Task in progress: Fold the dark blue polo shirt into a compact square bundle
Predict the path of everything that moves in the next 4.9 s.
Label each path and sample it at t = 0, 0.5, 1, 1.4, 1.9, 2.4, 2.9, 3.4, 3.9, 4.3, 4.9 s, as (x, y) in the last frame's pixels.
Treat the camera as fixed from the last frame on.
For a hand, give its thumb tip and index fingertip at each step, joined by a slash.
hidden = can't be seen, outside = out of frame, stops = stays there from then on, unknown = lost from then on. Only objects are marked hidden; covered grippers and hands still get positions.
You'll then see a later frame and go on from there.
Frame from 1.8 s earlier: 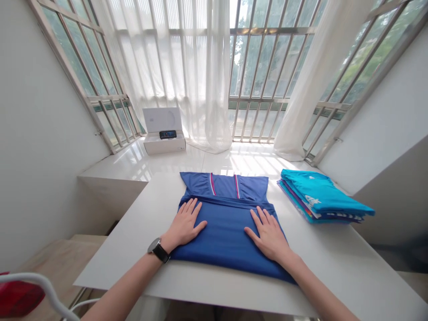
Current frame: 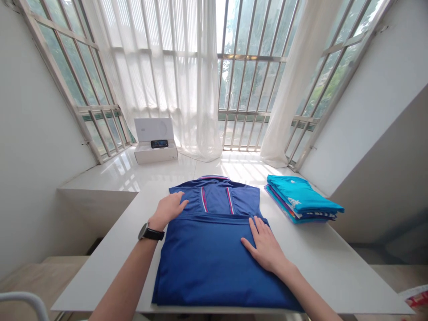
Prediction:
dark blue polo shirt: (217, 238) (220, 241) (223, 250) (220, 226) (220, 227) (216, 226) (226, 225) (223, 215) (223, 214) (217, 209) (221, 210)
left hand: (189, 201)/(187, 196) (179, 308)/(187, 277) (171, 264)/(173, 255) (189, 198)/(187, 199) (186, 199)/(186, 199) (186, 207)/(189, 203) (199, 241)/(204, 214) (202, 227)/(206, 215) (206, 224)/(209, 212) (204, 219)/(204, 211) (213, 230)/(213, 219)

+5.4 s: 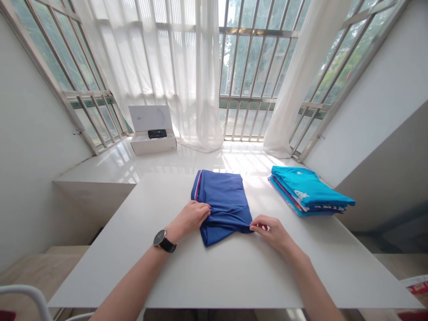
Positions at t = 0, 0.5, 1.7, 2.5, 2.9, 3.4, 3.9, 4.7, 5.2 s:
left hand: (210, 213)/(210, 217) (213, 202)/(217, 207) (245, 199)/(245, 191) (246, 199)/(245, 191) (247, 199)/(245, 191) (219, 200)/(222, 201) (207, 208)/(211, 207) (196, 219)/(203, 215) (206, 204)/(209, 205)
right hand: (250, 226)/(251, 230) (254, 228)/(253, 231) (253, 228)/(253, 233) (256, 233)/(258, 237) (258, 238)/(260, 241) (250, 219)/(250, 224) (219, 217)/(218, 218) (221, 218)/(225, 223) (207, 224)/(209, 205)

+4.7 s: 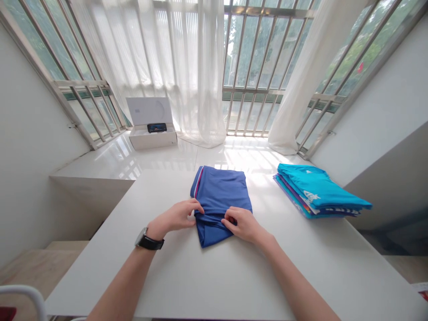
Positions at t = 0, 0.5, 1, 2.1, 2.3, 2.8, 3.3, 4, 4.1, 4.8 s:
dark blue polo shirt: (223, 202) (224, 201) (223, 200) (221, 199) (221, 199) (221, 197) (224, 196) (223, 198) (223, 197) (213, 220)
left hand: (196, 220)/(204, 215) (208, 205)/(211, 206) (214, 227)/(212, 226) (221, 249)/(222, 232) (210, 239)/(220, 232) (209, 213)/(214, 212) (204, 209)/(206, 207) (210, 215)/(208, 214) (210, 214)/(209, 213) (198, 210)/(187, 217)
right hand: (224, 219)/(228, 224) (209, 226)/(211, 206) (224, 206)/(218, 205) (229, 197)/(232, 209) (231, 197)/(232, 206) (234, 195)/(232, 202) (216, 217)/(212, 201) (229, 210)/(228, 214) (231, 213)/(232, 215) (204, 295)/(191, 277)

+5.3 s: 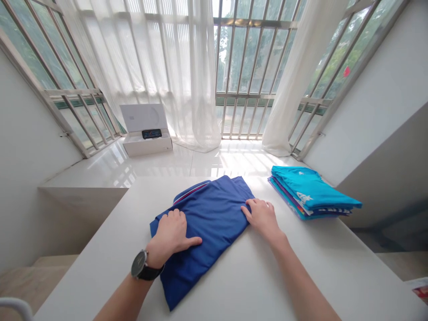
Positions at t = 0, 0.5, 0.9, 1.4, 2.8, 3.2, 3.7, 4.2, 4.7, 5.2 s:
dark blue polo shirt: (204, 226) (211, 219) (212, 227) (221, 234) (222, 211) (222, 211) (218, 216) (215, 214) (215, 209) (216, 208)
left hand: (200, 235)/(184, 220) (183, 216)/(188, 214) (195, 215)/(191, 201) (211, 222)/(201, 216) (218, 234)/(222, 233) (216, 237)/(218, 238) (205, 224)/(205, 226) (231, 271)/(227, 265) (233, 247)/(230, 247) (224, 232)/(225, 233)
right hand: (244, 205)/(246, 205) (241, 224)/(251, 237) (224, 263)/(235, 274) (222, 271)/(218, 265) (232, 216)/(228, 217) (236, 216)/(231, 214) (232, 233)/(224, 227) (236, 219)/(228, 217) (237, 218)/(231, 213) (234, 230)/(229, 231)

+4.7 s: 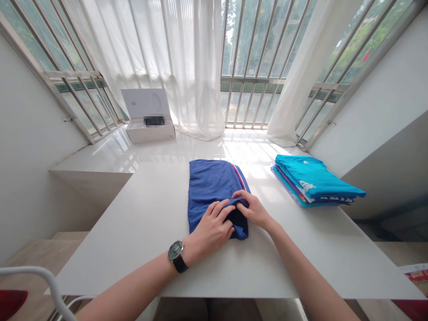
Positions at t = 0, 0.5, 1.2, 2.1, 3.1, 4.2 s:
dark blue polo shirt: (217, 193) (218, 193) (218, 191) (217, 195) (220, 209) (219, 194)
left hand: (233, 228)/(230, 228) (225, 215)/(225, 216) (224, 224)/(225, 218) (216, 233)/(219, 229) (216, 278)/(213, 253) (213, 219)/(216, 212)
right hand: (238, 202)/(232, 198) (235, 213)/(229, 214) (234, 214)/(233, 216) (241, 232)/(241, 230) (240, 252)/(244, 255) (241, 224)/(237, 225)

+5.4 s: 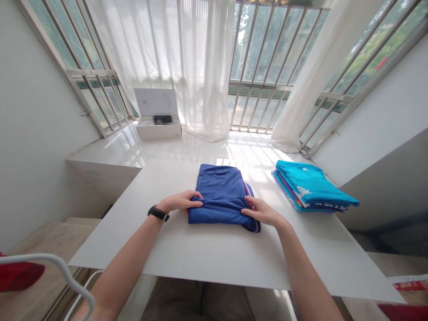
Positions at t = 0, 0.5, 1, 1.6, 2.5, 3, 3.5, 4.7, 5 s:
dark blue polo shirt: (223, 197) (224, 198) (224, 194) (219, 199) (228, 216) (227, 210) (225, 208) (220, 195) (220, 196)
left hand: (204, 204)/(203, 204) (205, 202)/(201, 201) (221, 216)/(225, 202) (224, 225)/(223, 212) (222, 241)/(222, 223) (227, 236)/(233, 214) (222, 254)/(226, 231) (219, 206)/(222, 208) (216, 223)/(221, 208)
right hand: (241, 209)/(245, 208) (245, 218)/(256, 217) (225, 210)/(224, 198) (242, 196)/(243, 187) (226, 203)/(228, 190) (241, 193)/(242, 188) (244, 193)/(241, 192) (240, 223)/(228, 208) (242, 211)/(234, 207)

